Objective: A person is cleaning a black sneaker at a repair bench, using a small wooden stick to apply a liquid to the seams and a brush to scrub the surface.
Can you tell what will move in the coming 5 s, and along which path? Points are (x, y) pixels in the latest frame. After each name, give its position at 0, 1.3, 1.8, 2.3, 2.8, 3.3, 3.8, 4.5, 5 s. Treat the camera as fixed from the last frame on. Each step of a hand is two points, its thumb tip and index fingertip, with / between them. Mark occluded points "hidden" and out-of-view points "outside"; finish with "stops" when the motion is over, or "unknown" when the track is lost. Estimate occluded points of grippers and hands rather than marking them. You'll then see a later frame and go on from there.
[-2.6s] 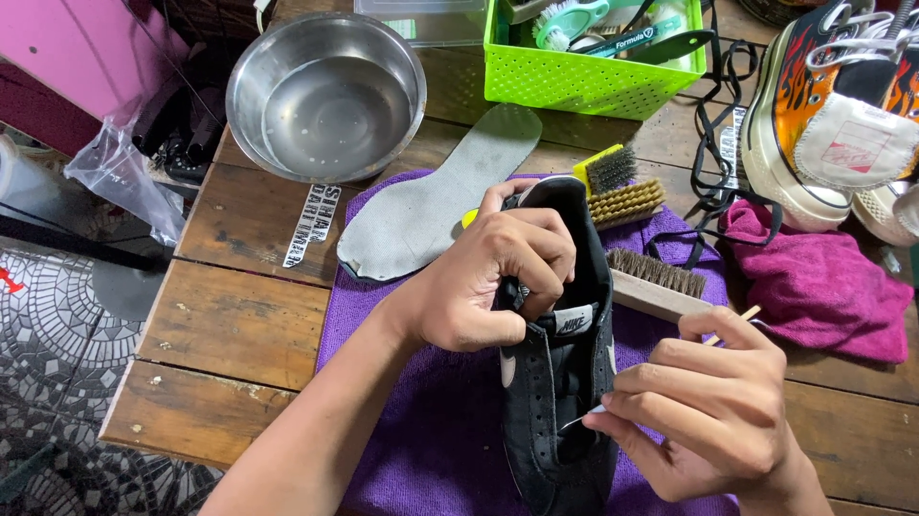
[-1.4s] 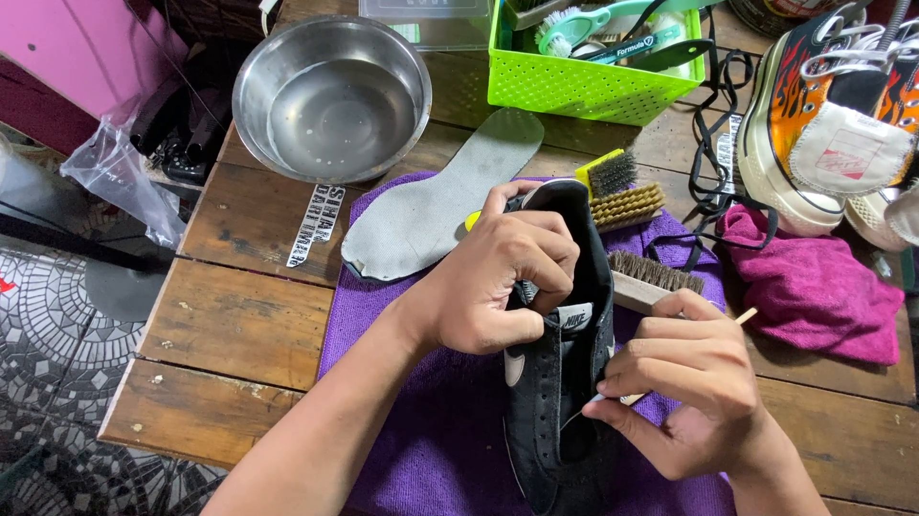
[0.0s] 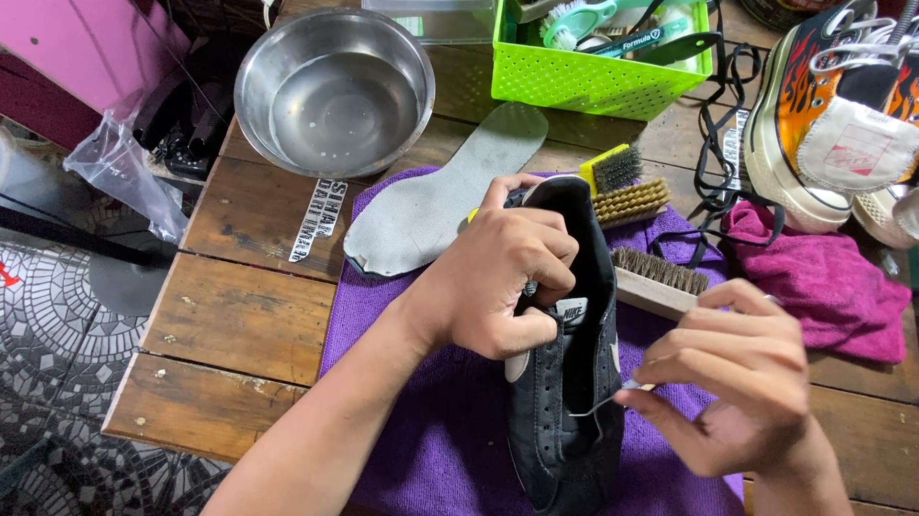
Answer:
black Nike sneaker: (564, 351) (564, 348) (565, 348) (564, 348) (566, 349) (578, 352) (627, 277) (631, 209) (650, 203)
thin metal pick tool: (632, 387) (609, 403) (607, 400) (605, 387) (704, 305) (729, 283) (766, 302) (859, 348) (870, 320)
left hand: (542, 323)/(522, 312) (543, 326)/(525, 313) (540, 324)/(522, 313) (542, 324)/(522, 313) (519, 328)/(551, 312) (516, 352)/(568, 341) (537, 247)/(562, 223) (515, 265)/(528, 287) (532, 274)/(537, 262)
right hand: (610, 385)/(642, 393) (580, 403)/(620, 403) (580, 398)/(614, 399) (579, 386)/(613, 391) (683, 295)/(702, 308) (670, 301)/(730, 318) (766, 405)/(651, 246) (671, 404)/(804, 322) (686, 383)/(821, 298)

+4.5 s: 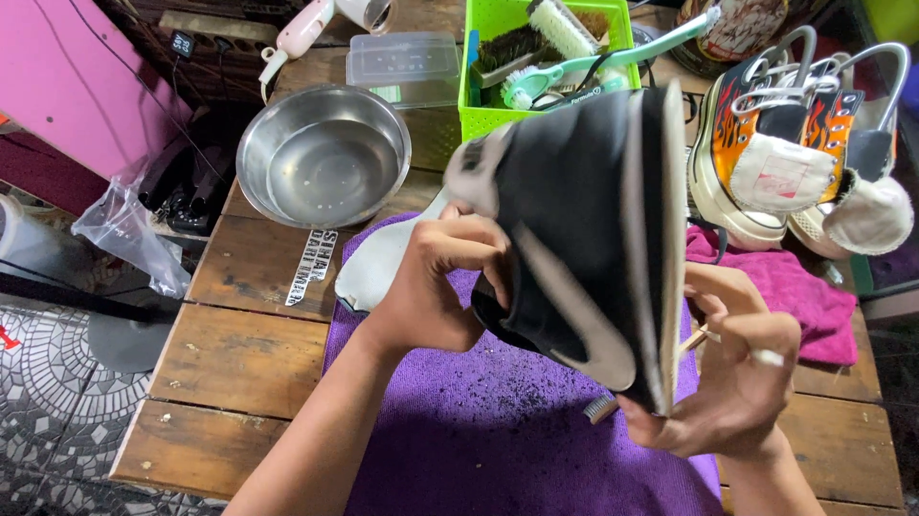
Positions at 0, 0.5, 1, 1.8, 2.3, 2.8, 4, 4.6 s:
black Nike sneaker: (574, 244) (591, 238) (604, 280) (522, 355) (525, 329) (502, 310) stops
thin metal pick tool: (740, 347) (752, 324) hidden hidden (674, 288) (689, 298) stops
wooden toothbrush: (675, 354) (675, 354) (675, 354) (675, 354) (675, 354) (632, 386) (631, 369) (648, 364)
left hand: (481, 298)/(492, 316) (497, 305)/(499, 294) (478, 304)/(530, 254) (566, 331)/(498, 333) (547, 312)/(497, 325) (557, 330)/(492, 322) (526, 321)/(515, 294) (528, 319)/(514, 294)
right hand: (628, 415)/(725, 332) (641, 395)/(739, 311) (700, 354)/(631, 237) (670, 302)/(643, 313) (672, 330)/(678, 323) (630, 402)/(622, 404) (607, 384)/(583, 382) (598, 398)/(583, 368)

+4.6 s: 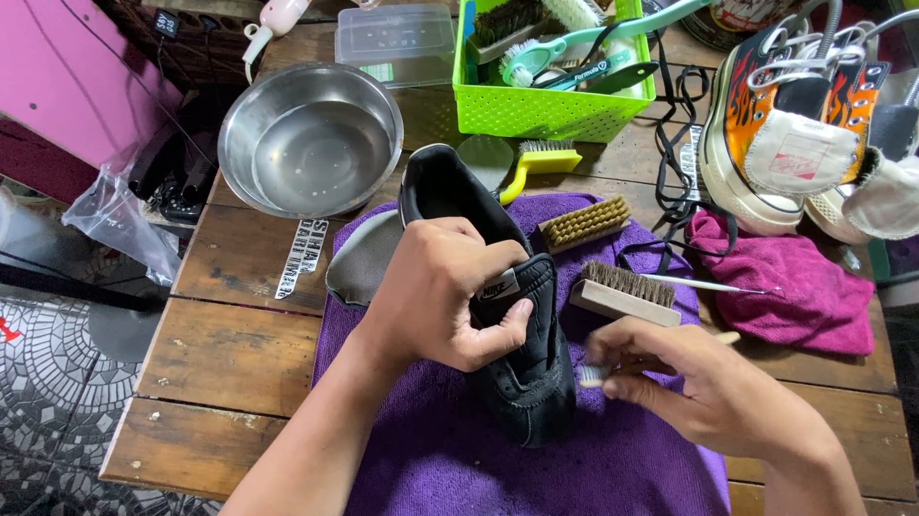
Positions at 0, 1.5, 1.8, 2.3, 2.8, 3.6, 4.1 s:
black Nike sneaker: (500, 301) (500, 300) (502, 301) (506, 311) (523, 340) stops
wooden toothbrush: (658, 358) (629, 375) (640, 331) (662, 305) (612, 348) (573, 440) (583, 408)
left hand: (530, 311)/(515, 284) (519, 304)/(515, 288) (507, 311)/(487, 294) (524, 286)/(494, 290) (536, 303)/(514, 316) (544, 309)/(526, 323) (543, 322)/(525, 322)
right hand: (603, 390)/(588, 359) (579, 394)/(602, 386) (593, 333)/(615, 329) (647, 311)/(642, 299) (596, 353)/(603, 346) (567, 436)/(552, 441) (580, 410)/(576, 409)

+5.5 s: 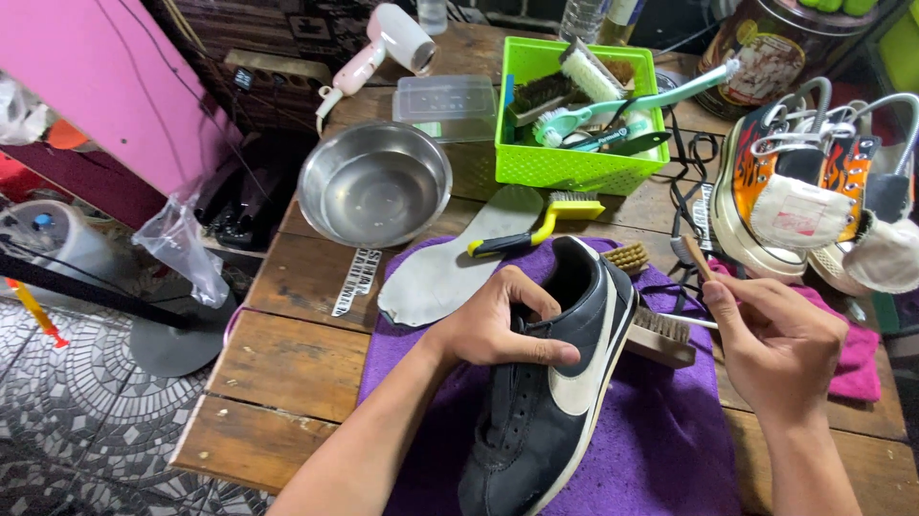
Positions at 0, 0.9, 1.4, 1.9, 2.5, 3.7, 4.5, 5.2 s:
black Nike sneaker: (553, 380) (531, 373) (549, 366) (515, 358) (504, 391) outside (535, 497) (540, 387)
thin metal pick tool: (701, 322) (701, 322) (701, 322) (701, 322) (701, 322) (701, 322) (701, 322) (719, 317)
wooden toothbrush: (711, 287) (410, 213) (403, 225) (459, 167) (654, 258) (703, 373) (672, 432) (683, 443)
left hand: (580, 355)/(530, 354) (536, 307)/(555, 276) (546, 310)/(565, 263) (510, 320)/(561, 285) (419, 403)/(465, 340) outside outside outside/(510, 507)
right hand: (715, 281)/(710, 280) (439, 223)/(418, 210) (423, 234)/(407, 224) (497, 191)/(484, 169) (661, 284)/(651, 272) (693, 419)/(687, 396) (681, 426)/(689, 424) (759, 341)/(742, 334)

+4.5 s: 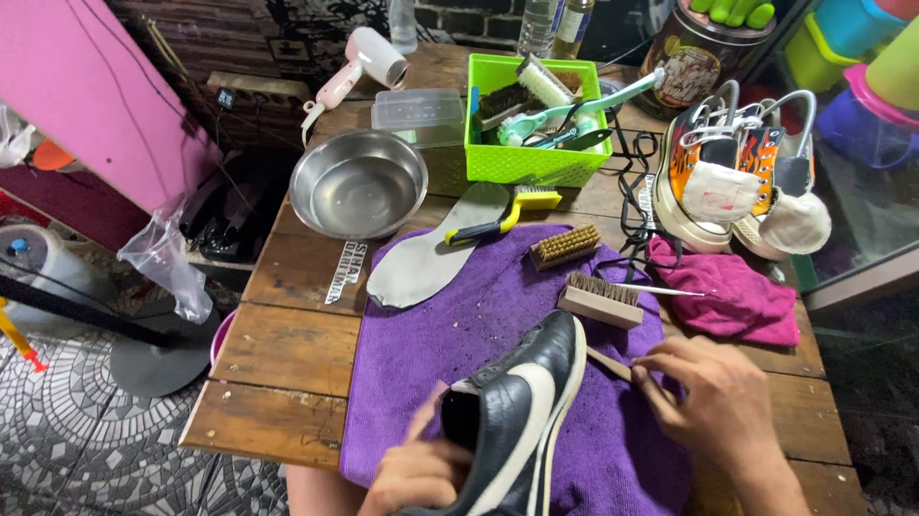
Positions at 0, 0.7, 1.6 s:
black Nike sneaker: (510, 423) (509, 332) (519, 343)
thin metal pick tool: (663, 291) (661, 279) (572, 451)
left hand: (451, 499)/outside (542, 459)/(489, 432) (518, 444)/(474, 462)
right hand: (634, 370)/(641, 369) (693, 296)/(680, 292) (564, 452)/(578, 448)

